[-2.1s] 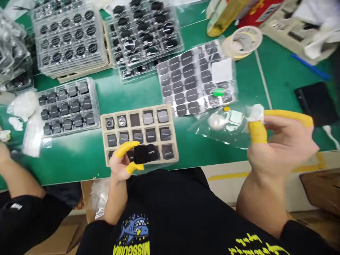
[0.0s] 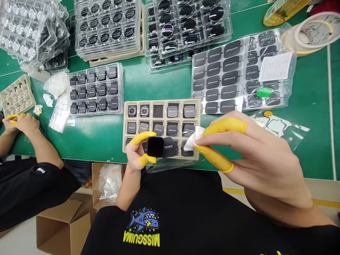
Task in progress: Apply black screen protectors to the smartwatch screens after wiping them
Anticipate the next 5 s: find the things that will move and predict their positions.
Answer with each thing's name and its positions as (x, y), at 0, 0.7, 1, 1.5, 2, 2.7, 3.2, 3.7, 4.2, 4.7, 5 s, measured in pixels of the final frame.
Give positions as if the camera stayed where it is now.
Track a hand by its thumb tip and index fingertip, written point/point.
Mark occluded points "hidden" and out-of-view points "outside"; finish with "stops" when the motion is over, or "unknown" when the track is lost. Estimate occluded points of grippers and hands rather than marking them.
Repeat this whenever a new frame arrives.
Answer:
black square smartwatch: (155, 147) (159, 148) (156, 146) (153, 145) (164, 148) (163, 149) (163, 148) (162, 145) (163, 146) (165, 150) (166, 150)
white cleaning wipe: (193, 139) (240, 133) (284, 122) (291, 136) (305, 141) stops
black screen protector: (170, 147) (173, 148) (169, 146) (166, 145) (181, 144) (175, 146) (175, 147) (174, 144) (173, 145) (173, 147) (173, 148)
clear plastic backing film: (173, 161) (180, 158) (176, 162) (174, 160) (181, 162) (173, 169) (173, 173) (169, 174) (168, 176) stops
left hand: (155, 162)/(151, 135) (160, 164)/(154, 136) (155, 162)/(148, 135) (154, 152)/(144, 132) (166, 161)/(157, 136) (163, 164)/(157, 138) (167, 164)/(159, 138) (163, 154)/(155, 136) (164, 158)/(155, 138) (170, 163)/(161, 141) (170, 165)/(161, 142)
right hand: (198, 145)/(193, 148) (230, 141)/(239, 142) (284, 124)/(289, 123) (287, 138)/(285, 136) (195, 153)/(195, 146) (174, 143)/(172, 138) (176, 145)/(175, 139) (174, 146)/(171, 139) (174, 145)/(170, 139) (176, 143)/(177, 145) (176, 143)/(178, 145)

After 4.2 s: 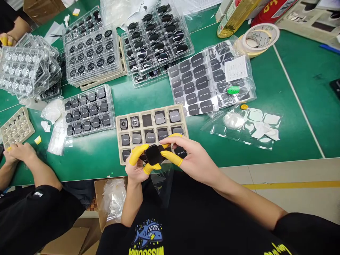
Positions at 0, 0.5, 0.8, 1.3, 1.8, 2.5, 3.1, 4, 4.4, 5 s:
black square smartwatch: (154, 154) (156, 158) (156, 157) (149, 155) (142, 153) (138, 152) (140, 150) (144, 152) (148, 152) (146, 149)
black screen protector: (163, 152) (162, 154) (162, 155) (162, 157) (159, 155) (155, 156) (158, 155) (161, 158) stops
clear plastic backing film: (162, 183) (162, 185) (163, 185) (164, 183) (163, 169) (160, 175) (163, 173) (163, 181) (163, 182) (163, 179)
left hand: (156, 165)/(145, 148) (163, 170)/(150, 150) (162, 171)/(151, 150) (154, 164)/(141, 148) (147, 160)/(132, 148) (142, 160)/(130, 144) (148, 158)/(132, 143) (152, 161)/(136, 146) (154, 162)/(139, 146) (151, 156)/(137, 143)
right hand: (163, 152)/(158, 146) (164, 150)/(165, 151) (163, 150)/(166, 151) (163, 151)/(163, 154) (166, 152)/(168, 157) (157, 161)/(158, 147) (155, 160)/(158, 154) (161, 152)/(163, 152) (159, 154)/(166, 153) (164, 150)/(168, 155)

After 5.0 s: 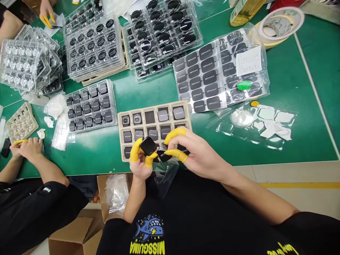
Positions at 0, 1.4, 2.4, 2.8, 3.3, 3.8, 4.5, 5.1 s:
black square smartwatch: (148, 147) (151, 148) (152, 148) (152, 148) (152, 148) (152, 148) (155, 148) (155, 150)
black screen protector: (165, 155) (152, 148) (152, 149) (152, 149) (152, 149) (153, 148) (157, 147) (156, 150)
clear plastic backing film: (165, 177) (167, 177) (168, 178) (168, 178) (168, 179) (168, 179) (170, 182) (168, 180)
left hand: (154, 154)/(139, 140) (155, 161)/(143, 140) (156, 161)/(147, 139) (157, 160)/(147, 139) (156, 159)/(145, 139) (156, 160)/(147, 138) (159, 162)/(149, 139) (156, 161)/(152, 141)
right hand: (167, 149)/(171, 154) (144, 146)/(157, 144) (145, 145)/(157, 144) (145, 146)/(157, 145) (145, 146)/(157, 145) (144, 146)/(156, 144) (146, 161)/(150, 150) (145, 151)/(154, 151)

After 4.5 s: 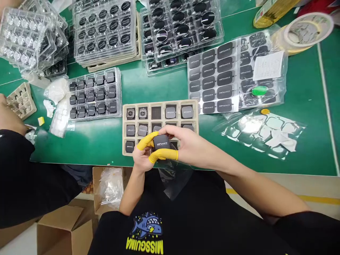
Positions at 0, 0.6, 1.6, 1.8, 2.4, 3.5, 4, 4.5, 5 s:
black square smartwatch: (161, 143) (160, 145) (156, 112) stops
black square smartwatch: (143, 113) (143, 113) (143, 113) (142, 114) (159, 166) (199, 166) (184, 168) (177, 163) (162, 160)
black screen protector: (161, 143) (161, 145) hidden hidden (157, 111) stops
clear plastic backing film: (174, 179) (171, 177) (146, 177) (149, 181) (165, 177) hidden hidden (217, 166) (208, 165)
left hand: (163, 158)/(155, 134) (160, 157)/(158, 136) (129, 168)/(130, 167) (130, 171)/(136, 170) (154, 175)/(151, 159) (205, 180)/(199, 148) (192, 177)/(182, 155) (186, 170)/(176, 152) (169, 168)/(158, 147)
right hand: (152, 155)/(156, 144) (152, 144)/(159, 146) (145, 116)/(144, 110) (146, 111)/(142, 111) (156, 172)/(154, 163) (200, 162)/(199, 161) (188, 161)/(189, 165) (262, 124)/(266, 126) (282, 131)/(293, 128)

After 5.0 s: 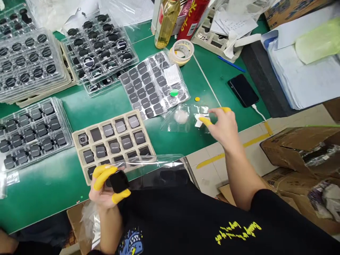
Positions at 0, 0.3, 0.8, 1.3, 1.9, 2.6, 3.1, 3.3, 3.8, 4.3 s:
black square smartwatch: (119, 181) (126, 176) (125, 170) (126, 171) (118, 177) (114, 181) (112, 184) (113, 180) (110, 182) (108, 189)
white cleaning wipe: (201, 120) (207, 121) (126, 176) (124, 163) (135, 153) (128, 164) (111, 187) (117, 163) (113, 192) (118, 152)
clear plastic backing film: (157, 169) (157, 167) (165, 162) (152, 167) (138, 172) (133, 177) hidden hidden hidden (129, 182)
left hand: (127, 186)/(113, 170) (137, 187)/(120, 164) (141, 182)/(128, 161) (138, 182)/(123, 162) (131, 194)/(114, 168) (124, 199)/(110, 170) (130, 200)/(113, 172) (126, 197)/(107, 172) (124, 194)/(109, 171) (118, 212)/(102, 180)
right hand: (200, 118)/(205, 114) (204, 115)/(211, 119) (131, 169)/(126, 175) (130, 161)/(122, 166) (138, 153)/(133, 157) (132, 160)/(128, 167) (113, 183)/(112, 186) (121, 162)/(122, 166) (115, 186)/(113, 189) (122, 152)/(122, 155)

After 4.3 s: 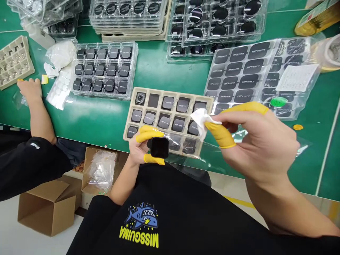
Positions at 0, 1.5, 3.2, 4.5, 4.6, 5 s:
black square smartwatch: (159, 147) (157, 145) (168, 150) (160, 152) (165, 159) (156, 170)
white cleaning wipe: (201, 119) (157, 153) (211, 142) (302, 139) stops
clear plastic backing film: (191, 154) hidden (197, 157) (205, 163) (195, 161) (171, 153)
left hand: (160, 172)/(158, 136) (164, 167)/(159, 136) (168, 176)/(169, 139) (159, 178)/(164, 143) (163, 184)/(174, 150) (160, 193)/(163, 157)
right hand: (206, 121)/(207, 124) (171, 149)/(162, 154) (222, 146)/(222, 143) unknown

